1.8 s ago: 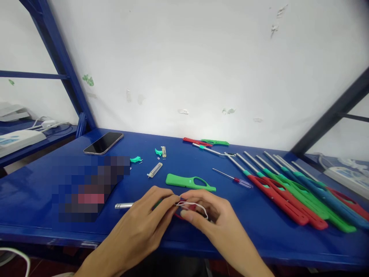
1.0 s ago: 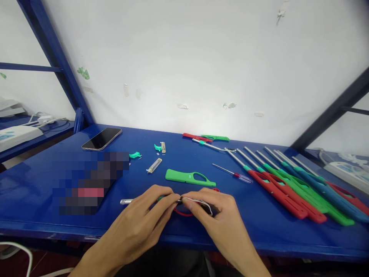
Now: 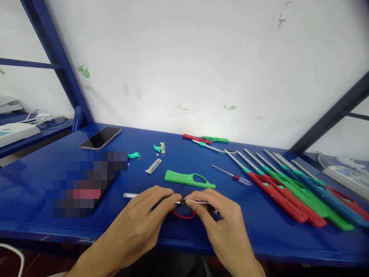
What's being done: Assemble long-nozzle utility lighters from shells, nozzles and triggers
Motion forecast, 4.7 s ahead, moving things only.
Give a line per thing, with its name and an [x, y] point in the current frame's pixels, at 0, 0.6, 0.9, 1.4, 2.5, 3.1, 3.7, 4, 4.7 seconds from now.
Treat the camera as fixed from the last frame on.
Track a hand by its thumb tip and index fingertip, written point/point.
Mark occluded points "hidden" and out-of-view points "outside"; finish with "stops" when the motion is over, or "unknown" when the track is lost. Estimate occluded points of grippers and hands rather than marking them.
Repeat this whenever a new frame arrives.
metal nozzle with teal collar and white wires: [160, 200] [160, 202] [160, 203] [158, 207] [155, 208] [152, 208] [154, 208] [154, 208] [154, 204]
left hand: [159, 204]/[180, 200] [167, 204]/[183, 204] [167, 205]/[180, 209] [168, 209]/[182, 214] [171, 212]/[184, 211] [167, 213]/[184, 210] [172, 210]/[186, 209] [170, 211]/[186, 209] [166, 204]/[185, 197]
right hand: [190, 199]/[185, 205] [193, 205]/[183, 204] [194, 209]/[182, 209] [197, 213]/[182, 216] [190, 214]/[185, 218] [187, 211]/[186, 217] [189, 210]/[185, 216] [190, 209]/[185, 216] [189, 211]/[182, 204]

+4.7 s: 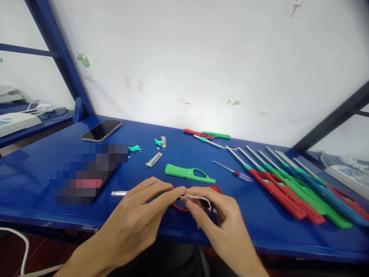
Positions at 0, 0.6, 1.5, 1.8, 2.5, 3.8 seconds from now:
metal nozzle with teal collar and white wires: [153, 195] [146, 191] [151, 194] [151, 192] stops
open red lighter shell half: [194, 200] [194, 200] [194, 199] [193, 192] [192, 201] [191, 200]
left hand: [165, 196]/[185, 190] [160, 187]/[171, 184] [166, 194]/[175, 200] [165, 191]/[176, 197] [166, 193]/[170, 194] [167, 191]/[170, 197]
right hand: [189, 203]/[182, 197] [198, 193]/[194, 191] [201, 192]/[197, 194] [199, 193]/[196, 194] [199, 193]/[195, 197] [198, 195]/[197, 200]

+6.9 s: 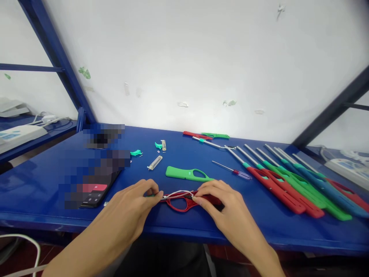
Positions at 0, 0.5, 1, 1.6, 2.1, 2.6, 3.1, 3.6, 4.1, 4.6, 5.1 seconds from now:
left hand: [147, 200]/[164, 205] [158, 197]/[161, 201] [164, 196]/[161, 205] [159, 195]/[164, 201] [154, 196]/[164, 205] [153, 196]/[164, 203] [153, 195]/[163, 203] [152, 195]/[163, 202] [151, 197]/[166, 202] stops
right hand: [195, 197]/[195, 201] [193, 200]/[195, 204] [193, 201]/[193, 203] [195, 200]/[193, 203] [195, 200]/[193, 202] [198, 201]/[193, 203] [202, 202]/[194, 205] [208, 203]/[198, 202] [197, 203]/[193, 197] [202, 197]/[193, 201] [210, 203]/[193, 199]

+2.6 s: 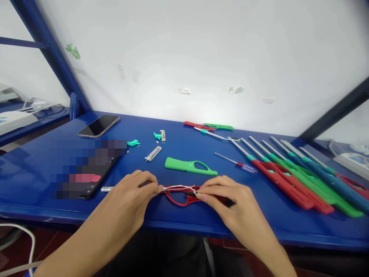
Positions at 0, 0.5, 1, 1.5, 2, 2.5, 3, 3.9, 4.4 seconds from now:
right hand: [199, 194]/[194, 197] [203, 196]/[195, 198] [210, 197]/[199, 196] [198, 196]/[194, 190] [204, 191]/[194, 194] [212, 198]/[194, 192] [198, 210]/[184, 190] [197, 209]/[183, 196] [181, 189]/[178, 191]

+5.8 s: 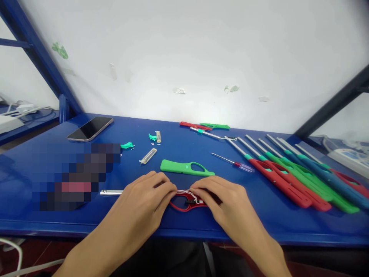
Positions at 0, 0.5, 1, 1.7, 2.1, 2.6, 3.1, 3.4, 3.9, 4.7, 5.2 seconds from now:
metal nozzle with teal collar and white wires: [146, 193] [144, 195] [144, 195] [146, 197] [149, 196] [148, 196] [150, 195] [150, 196] [154, 193] [153, 195] [149, 197]
open red lighter shell half: [194, 200] [194, 201] [194, 201] [194, 204] [195, 206] [196, 206] stops
left hand: [170, 188]/[177, 197] [169, 192]/[175, 197] [169, 191]/[175, 197] [170, 194]/[178, 201] [170, 194]/[179, 201] [169, 197]/[180, 202] [173, 197]/[182, 203] [178, 202]/[182, 203] [174, 201]/[182, 201] [152, 165]/[156, 164] [132, 149]/[129, 140]
right hand: [197, 189]/[190, 194] [197, 188]/[191, 193] [197, 192]/[187, 194] [208, 197]/[192, 197] [208, 197]/[193, 196] [209, 196]/[196, 200] [207, 199]/[194, 201] [207, 199]/[194, 201] [209, 202]/[193, 202] [207, 200]/[205, 204] [197, 207]/[203, 211]

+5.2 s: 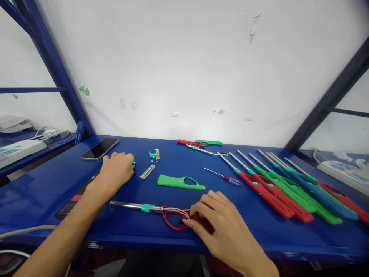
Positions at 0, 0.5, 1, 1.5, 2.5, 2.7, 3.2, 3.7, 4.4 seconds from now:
teal plastic trigger: [133, 162] [148, 160] [169, 204] [174, 216] [175, 217] [175, 217] [176, 218] [176, 217] [176, 214]
left hand: [135, 166]/[133, 158] [146, 163]/[145, 163] [169, 200]/[173, 200] [171, 206]/[177, 211] [172, 210]/[178, 214] [172, 211]/[179, 213] [170, 211]/[178, 216] [170, 210]/[178, 215] [170, 211]/[177, 210]
right hand: [188, 217]/[193, 221] [185, 222]/[192, 223] [184, 227]/[192, 223] [186, 221]/[190, 222] [189, 214]/[192, 220] [193, 207]/[192, 216] [188, 219]/[190, 223] [187, 211]/[188, 217] [190, 212]/[187, 219]

